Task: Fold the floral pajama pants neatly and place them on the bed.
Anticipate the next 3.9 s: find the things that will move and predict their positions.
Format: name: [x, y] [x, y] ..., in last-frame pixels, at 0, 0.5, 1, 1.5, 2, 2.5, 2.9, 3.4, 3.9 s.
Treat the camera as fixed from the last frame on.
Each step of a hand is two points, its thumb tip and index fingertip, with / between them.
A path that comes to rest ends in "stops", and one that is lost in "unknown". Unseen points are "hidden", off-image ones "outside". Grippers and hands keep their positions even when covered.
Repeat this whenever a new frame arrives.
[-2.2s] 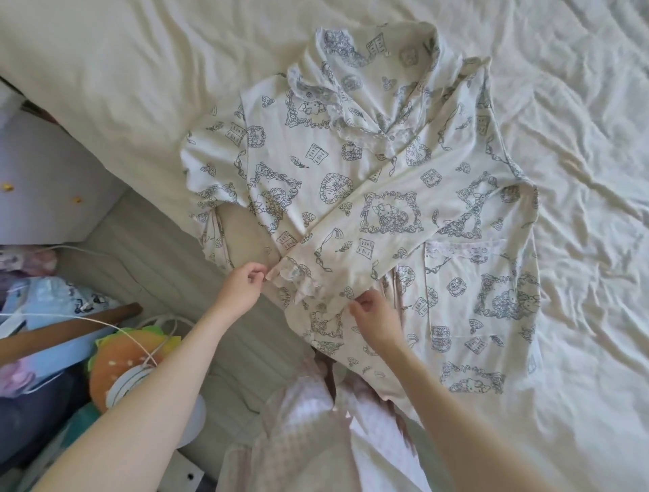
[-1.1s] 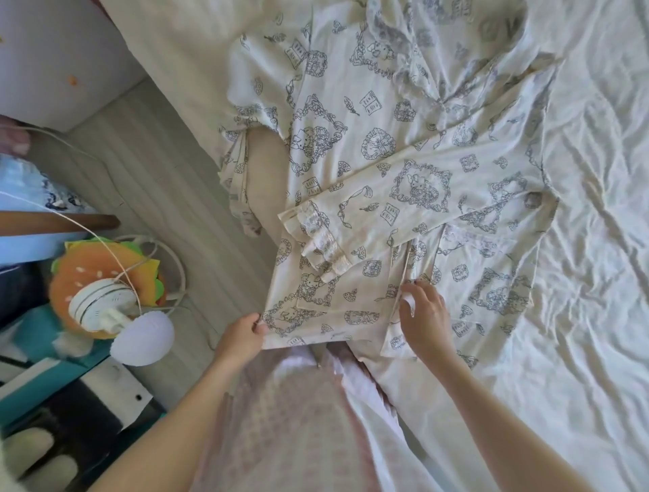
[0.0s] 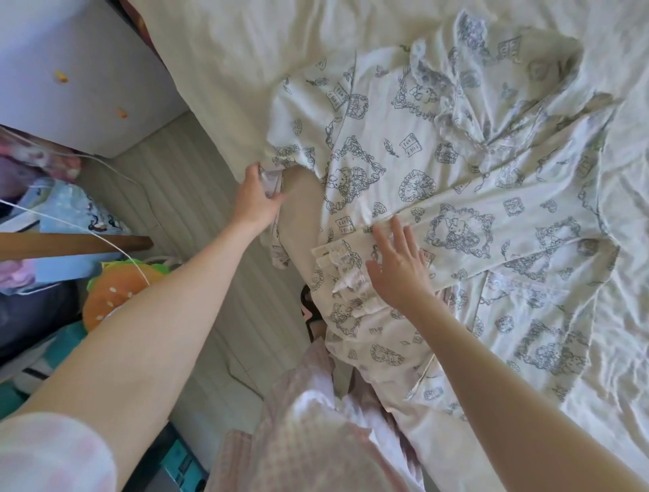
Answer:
white patterned pajama shirt: [446, 223] [452, 221] [452, 219] [503, 237] [520, 251] [486, 239] [502, 239] [476, 238] [460, 223]
left hand: [282, 190]/[263, 170] [248, 158]/[247, 146] [243, 158]/[233, 168] [464, 274]/[472, 247] [459, 247]/[466, 234] [452, 340]/[440, 325] [456, 291]/[456, 289] [385, 208]/[384, 214] [336, 179]/[339, 182]
right hand: [371, 258]/[373, 219] [370, 259]/[375, 222] [394, 243]/[385, 230] [494, 319]/[477, 317] [537, 322]/[510, 320] [536, 370]/[524, 372] [590, 406]/[588, 392] [526, 213]/[514, 208] [432, 88]/[435, 100]

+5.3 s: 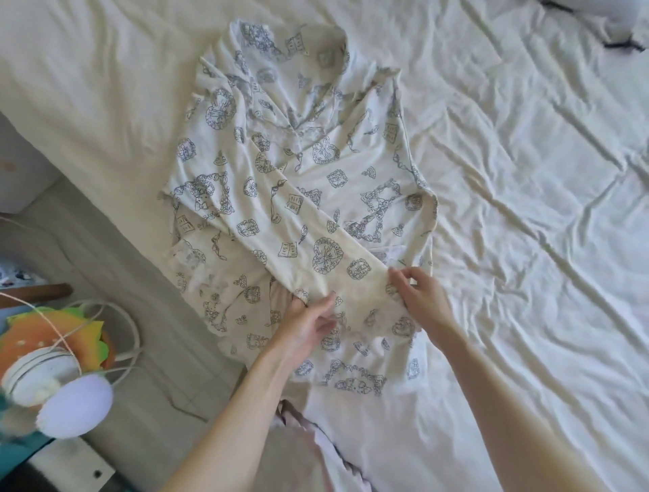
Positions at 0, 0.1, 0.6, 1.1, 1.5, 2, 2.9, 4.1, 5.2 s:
white patterned pajama shirt: [304, 211] [306, 208] [308, 206] [306, 212] [305, 221] [303, 282] [306, 200] [306, 163] [386, 177]
left hand: [338, 298]/[334, 300] [351, 319]/[344, 327] [275, 314]/[274, 316] [201, 255]/[182, 250] [190, 343]/[189, 350] [144, 405]/[150, 407] [72, 132]/[61, 121] [173, 206]/[176, 202] [336, 263]/[358, 233]
right hand: [390, 268]/[391, 281] [383, 291]/[397, 303] [434, 300]/[433, 308] [423, 330]/[420, 338] [413, 375]/[418, 371] [451, 410]/[449, 412] [538, 144]/[520, 143] [446, 246]/[455, 249] [457, 251]/[455, 252]

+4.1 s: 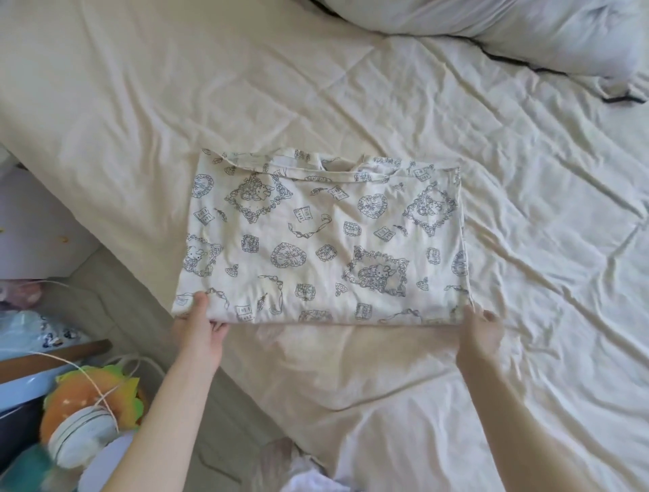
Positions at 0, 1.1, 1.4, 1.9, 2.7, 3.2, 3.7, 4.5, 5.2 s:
white patterned pajama shirt: [324, 239] [400, 243] [401, 241] [406, 239] [397, 305] [385, 262] [377, 262] [387, 263] [387, 267]
left hand: [208, 290]/[210, 286] [358, 328]/[377, 299] [339, 313]/[374, 292] [352, 311]/[374, 297] [330, 363]/[348, 353] [317, 218]/[316, 220] [351, 261]/[346, 236] [333, 237]/[333, 245] [335, 238]/[331, 235]
right hand: [466, 308]/[476, 309] [478, 312]/[476, 312] [461, 289]/[484, 270] [460, 218]/[475, 192] [466, 395]/[463, 396] [446, 240]/[450, 228] [383, 260]/[390, 233] [454, 234]/[442, 249] [445, 259]/[453, 262]

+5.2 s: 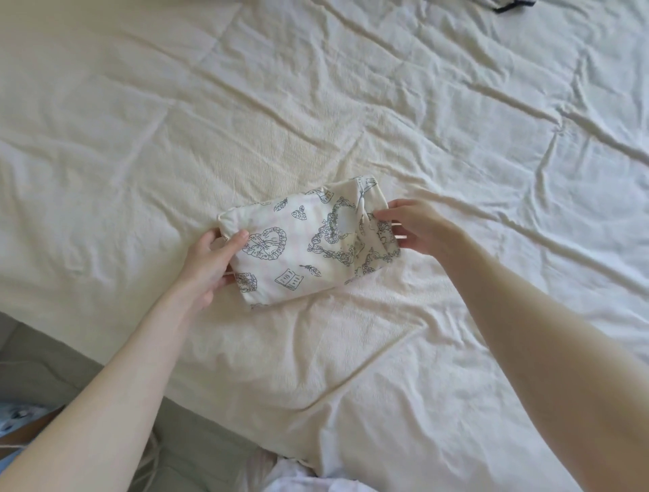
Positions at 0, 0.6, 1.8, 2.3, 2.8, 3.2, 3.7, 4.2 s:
white patterned pajama shirt: [312, 243] [432, 375] outside outside outside outside outside outside
left hand: [245, 228]/[241, 226] [328, 319]/[325, 311] outside outside outside outside outside outside
right hand: [372, 217]/[380, 219] [552, 361]/[559, 367] outside outside outside outside outside outside

